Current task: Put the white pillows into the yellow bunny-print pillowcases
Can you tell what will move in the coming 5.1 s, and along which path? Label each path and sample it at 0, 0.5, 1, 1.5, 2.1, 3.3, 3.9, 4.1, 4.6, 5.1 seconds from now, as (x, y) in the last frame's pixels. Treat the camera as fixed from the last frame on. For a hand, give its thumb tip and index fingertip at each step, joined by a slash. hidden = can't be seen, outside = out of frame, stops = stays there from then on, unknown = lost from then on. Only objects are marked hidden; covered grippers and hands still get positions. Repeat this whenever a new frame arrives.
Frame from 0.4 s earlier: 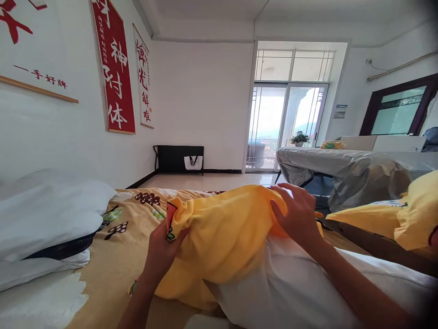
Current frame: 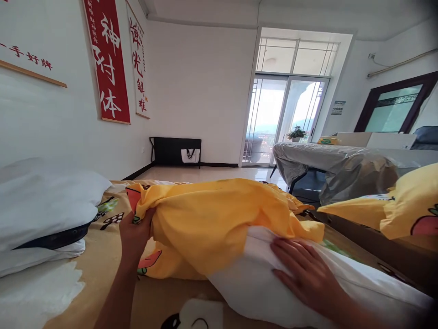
yellow bunny-print pillowcase: (209, 224) (208, 233) (200, 224) (203, 227) (200, 231) (200, 230) (202, 233) (203, 233) (203, 232) (207, 227)
white zippered pillow: (294, 279) (305, 255) (278, 244) (275, 243) stops
left hand: (158, 210)/(152, 213) (157, 222)/(153, 220) (178, 219)/(175, 215) (172, 216)/(169, 220) (175, 222)/(171, 214) (161, 224)/(154, 222) (184, 218)/(182, 226) (184, 220)/(181, 228) (182, 221)/(180, 227) (184, 226)/(185, 233)
right hand: (279, 268)/(270, 251) (323, 242)/(306, 230) (281, 214)/(274, 216) (257, 199)/(247, 194) (190, 194)/(200, 200) (190, 199)/(200, 204) (190, 198)/(202, 202) (192, 196)/(202, 201) (196, 209)/(203, 203) (199, 192)/(209, 196)

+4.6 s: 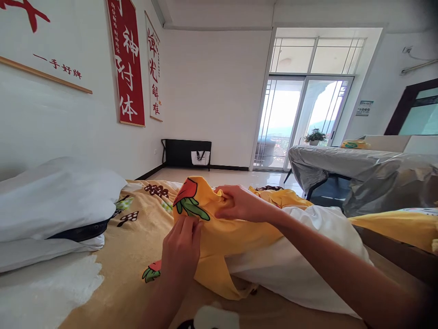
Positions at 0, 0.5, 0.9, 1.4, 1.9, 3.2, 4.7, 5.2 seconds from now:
yellow bunny-print pillowcase: (222, 238) (226, 232) (227, 236) (229, 250) (226, 253) (221, 248) (201, 193) (168, 252)
white zippered pillow: (308, 256) (308, 256) (308, 256) (308, 256) (308, 256) (308, 256) outside (282, 297)
left hand: (200, 224)/(199, 230) (203, 230)/(203, 237) (200, 229)/(203, 236) (192, 233)/(196, 226) (188, 229)/(182, 239) (179, 222)/(175, 228) (118, 124)/(101, 120) (147, 199)/(144, 194)
right hand: (215, 213)/(221, 207) (217, 196)/(227, 199) (220, 196)/(222, 199) (210, 221)/(213, 228) (205, 231)/(211, 233) (220, 240)/(227, 234) (373, 188)/(371, 196) (262, 217)/(261, 219)

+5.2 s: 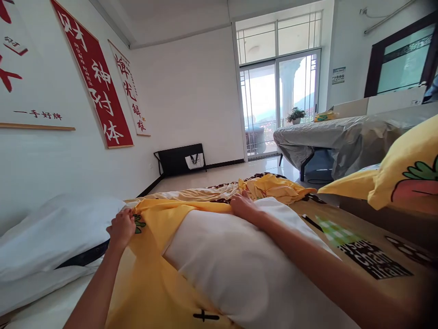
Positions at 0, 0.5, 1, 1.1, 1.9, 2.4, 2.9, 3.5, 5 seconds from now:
yellow bunny-print pillowcase: (154, 256) (160, 245) (158, 242) (159, 244) (165, 254) (172, 260) (166, 261) (171, 273) (175, 259)
white zippered pillow: (246, 270) (242, 252) (257, 248) (262, 250) (262, 261) (266, 267) (260, 259) (258, 250) (270, 253)
left hand: (132, 216)/(130, 212) (193, 216)/(198, 214) (194, 210)/(195, 210) (201, 212)/(203, 211) (190, 226)/(194, 225) (216, 227)/(217, 228) (204, 278)/(204, 283) (264, 318)/(262, 291) (215, 212)/(217, 210)
right hand: (233, 208)/(234, 210) (224, 209)/(219, 203) (195, 272)/(187, 261) (192, 278)/(188, 266) (215, 237)/(210, 223) (212, 238)/(210, 231) (229, 306)/(213, 279) (211, 263)/(209, 268) (212, 255)/(217, 250)

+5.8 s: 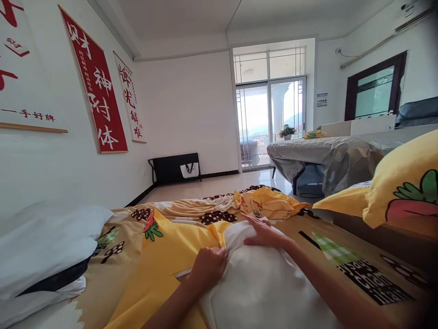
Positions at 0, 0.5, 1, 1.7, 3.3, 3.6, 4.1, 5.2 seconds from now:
yellow bunny-print pillowcase: (168, 260) (181, 263) (176, 278) (205, 181) (199, 224) (198, 226) (193, 234) (198, 258)
white zippered pillow: (264, 279) (280, 284) (292, 302) (260, 220) (209, 267) (214, 268) stops
left hand: (226, 255)/(223, 263) (260, 313)/(254, 322) outside (209, 243)/(206, 230) unknown
right hand: (245, 244)/(239, 218) (257, 268)/(239, 233) (257, 275)/(249, 266) (216, 218)/(213, 218) (235, 245)/(237, 252) (236, 239)/(231, 234) (217, 249)/(211, 226) (252, 254)/(241, 263)

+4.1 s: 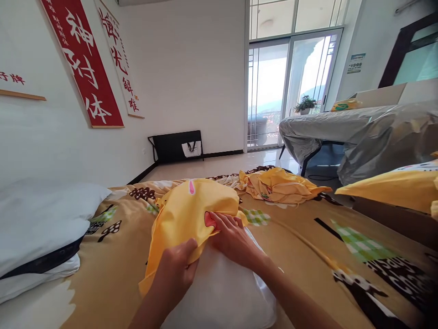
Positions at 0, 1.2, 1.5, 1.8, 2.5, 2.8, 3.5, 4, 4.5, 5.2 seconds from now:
yellow bunny-print pillowcase: (192, 219) (197, 249) (199, 256) (204, 264) (207, 231) (204, 228) (198, 202) (199, 206) (199, 211) (199, 211)
white zippered pillow: (222, 288) (222, 288) (222, 288) (222, 288) (222, 288) (222, 288) (222, 288) (220, 287) (218, 286) (219, 235)
right hand: (221, 238)/(214, 212) (265, 248)/(250, 257) (273, 261)/(263, 275) (298, 271)/(320, 289) (263, 213)/(263, 219) (271, 197)/(270, 197) (228, 195)/(234, 179) unknown

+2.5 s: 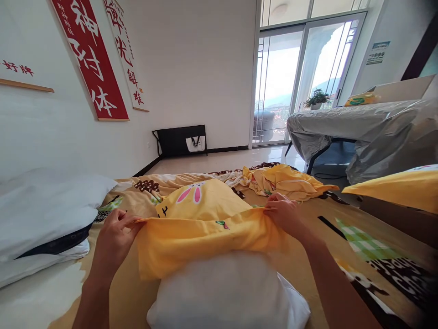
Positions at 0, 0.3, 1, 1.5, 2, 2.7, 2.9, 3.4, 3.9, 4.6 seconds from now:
yellow bunny-print pillowcase: (209, 224) (206, 221) (201, 196) (201, 199) (202, 204) stops
white zippered pillow: (226, 292) (226, 292) (226, 292) (221, 280) (218, 270) (219, 223) (218, 225) (210, 228) (215, 249) (216, 257)
left hand: (145, 221)/(143, 221) (121, 216)/(120, 210) (172, 191)/(161, 183) unknown
right hand: (265, 209)/(265, 214) (274, 193)/(273, 193) (231, 190)/(237, 175) unknown

